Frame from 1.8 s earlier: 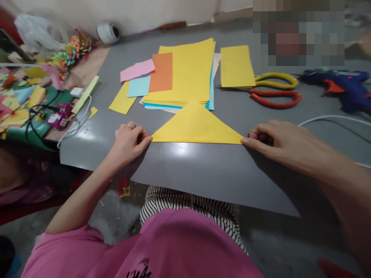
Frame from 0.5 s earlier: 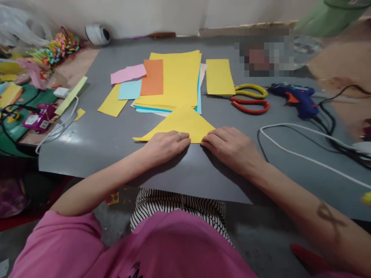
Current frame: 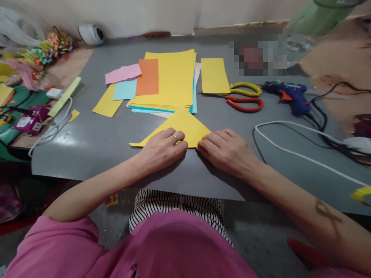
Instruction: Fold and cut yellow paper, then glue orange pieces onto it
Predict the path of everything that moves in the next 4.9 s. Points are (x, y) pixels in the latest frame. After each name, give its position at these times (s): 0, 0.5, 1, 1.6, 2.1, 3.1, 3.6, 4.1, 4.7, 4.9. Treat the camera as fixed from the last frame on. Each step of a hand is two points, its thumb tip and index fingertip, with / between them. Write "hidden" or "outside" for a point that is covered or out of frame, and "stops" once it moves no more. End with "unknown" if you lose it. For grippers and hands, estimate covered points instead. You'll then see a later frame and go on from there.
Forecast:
left hand: (182, 143)/(177, 149) (177, 141)/(168, 141) (157, 137)/(147, 140) (163, 146)/(171, 133) (192, 180)/(190, 144) (191, 178)/(190, 145) (152, 165)/(145, 138) (167, 144)/(170, 139) (169, 154)/(168, 141) (168, 154)/(165, 143)
right hand: (199, 144)/(201, 149) (200, 142)/(204, 145) (199, 140)/(207, 146) (199, 140)/(208, 146) (215, 137)/(226, 144) (198, 175)/(216, 143) (203, 171)/(219, 139) (202, 148)/(199, 140) stops

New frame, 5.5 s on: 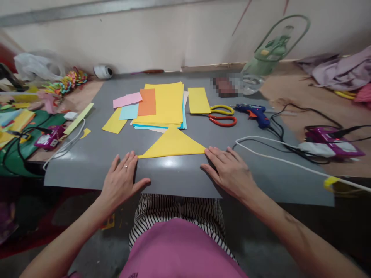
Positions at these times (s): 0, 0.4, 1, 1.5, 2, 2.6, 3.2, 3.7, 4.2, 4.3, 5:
yellow paper triangle: (173, 144) (170, 143) (171, 142) (172, 144) (179, 168) (177, 172) (177, 156) (177, 157) (182, 162) (182, 160) (188, 161)
left hand: (148, 176)/(138, 154) (195, 181)/(187, 153) (143, 159)/(143, 150) (155, 158)/(157, 151) (169, 192)/(172, 168) (164, 176)/(170, 174) (166, 154)/(164, 147) (167, 155)/(170, 140) (170, 158)/(169, 132) (170, 158)/(168, 131) (176, 155)/(171, 126)
right hand: (202, 163)/(205, 150) (191, 172)/(197, 155) (191, 163)/(191, 152) (198, 162)/(198, 156) (193, 195)/(182, 172) (191, 192)/(186, 173) (189, 163)/(194, 169) (184, 162)/(190, 161) (180, 147)/(178, 144) (180, 145)/(179, 142) (179, 144)/(179, 142)

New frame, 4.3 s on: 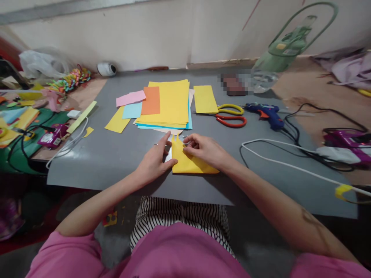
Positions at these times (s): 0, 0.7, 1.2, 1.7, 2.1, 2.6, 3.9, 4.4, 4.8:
yellow paper triangle: (187, 162) (193, 164) (195, 163) (194, 164) (192, 164) (192, 166) (193, 164) (193, 163) (194, 155)
left hand: (174, 159)/(172, 131) (180, 157)/(175, 126) (181, 156)/(182, 128) (191, 142)/(188, 142) (187, 143)/(185, 145) (186, 148)/(187, 150) (187, 143)/(180, 148) (190, 142)/(181, 147) (185, 141)/(182, 138)
right hand: (185, 147)/(184, 143) (184, 145)/(183, 143) (182, 138)/(184, 132) (183, 133)/(184, 127) (189, 142)/(189, 140) (187, 137)/(187, 137) (180, 136)/(182, 142) (180, 135)/(182, 140) (186, 127)/(189, 132)

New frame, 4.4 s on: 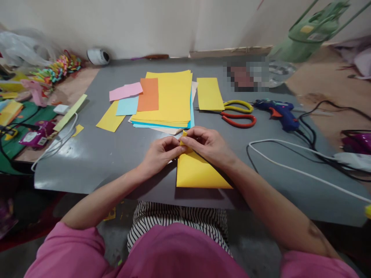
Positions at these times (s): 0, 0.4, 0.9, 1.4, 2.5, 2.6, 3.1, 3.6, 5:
yellow paper triangle: (195, 171) (196, 162) (207, 147) (207, 148) (184, 122) (183, 122) (181, 121) (175, 116) (177, 116)
left hand: (191, 147)/(181, 151) (186, 146)/(182, 141) (193, 165)/(192, 156) (193, 160)/(190, 163) (178, 114)/(175, 125) (178, 113)/(174, 125) (175, 109)/(170, 124) (166, 105)/(163, 118) (167, 105)/(167, 115)
right hand: (181, 138)/(182, 143) (187, 129)/(191, 134) (204, 115)/(207, 121) (212, 109)/(216, 116) (190, 135)/(192, 137) (190, 135)/(192, 138) (186, 138)/(190, 140) (189, 136)/(192, 142) (190, 135)/(194, 140)

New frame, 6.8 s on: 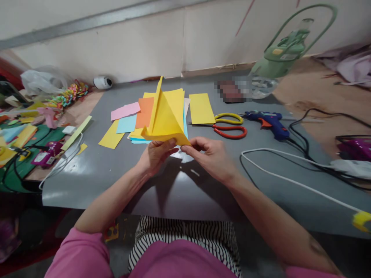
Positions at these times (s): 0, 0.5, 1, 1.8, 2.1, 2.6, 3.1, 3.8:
yellow paper triangle: (166, 124) (164, 125) (172, 137) (165, 143) (164, 146) (155, 143) (158, 144) (161, 148)
red and yellow scissors: hidden hidden hidden (219, 127) (217, 129) (225, 167) (222, 203) (211, 198)
right hand: (180, 146)/(183, 149) (193, 131)/(190, 137) (188, 139)/(192, 139) (226, 132)/(221, 126) (219, 135)/(217, 128) (212, 165)/(212, 168) (220, 207)/(211, 211) (205, 201)/(205, 212)

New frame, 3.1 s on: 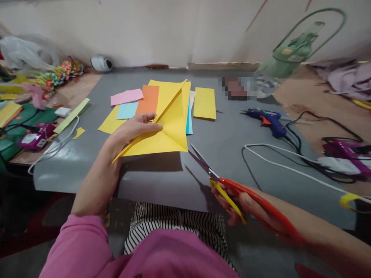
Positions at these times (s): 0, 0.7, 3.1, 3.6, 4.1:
yellow paper triangle: (166, 133) (169, 137) (171, 140) stops
red and yellow scissors: (231, 191) (222, 185) (220, 182) stops
left hand: (163, 128)/(164, 121) (166, 131)/(164, 126) (168, 135)/(163, 130) (170, 136)/(165, 133) (171, 137)/(166, 132)
right hand: (233, 192)/(216, 198) (220, 187)/(212, 199) (218, 190)/(213, 195) stops

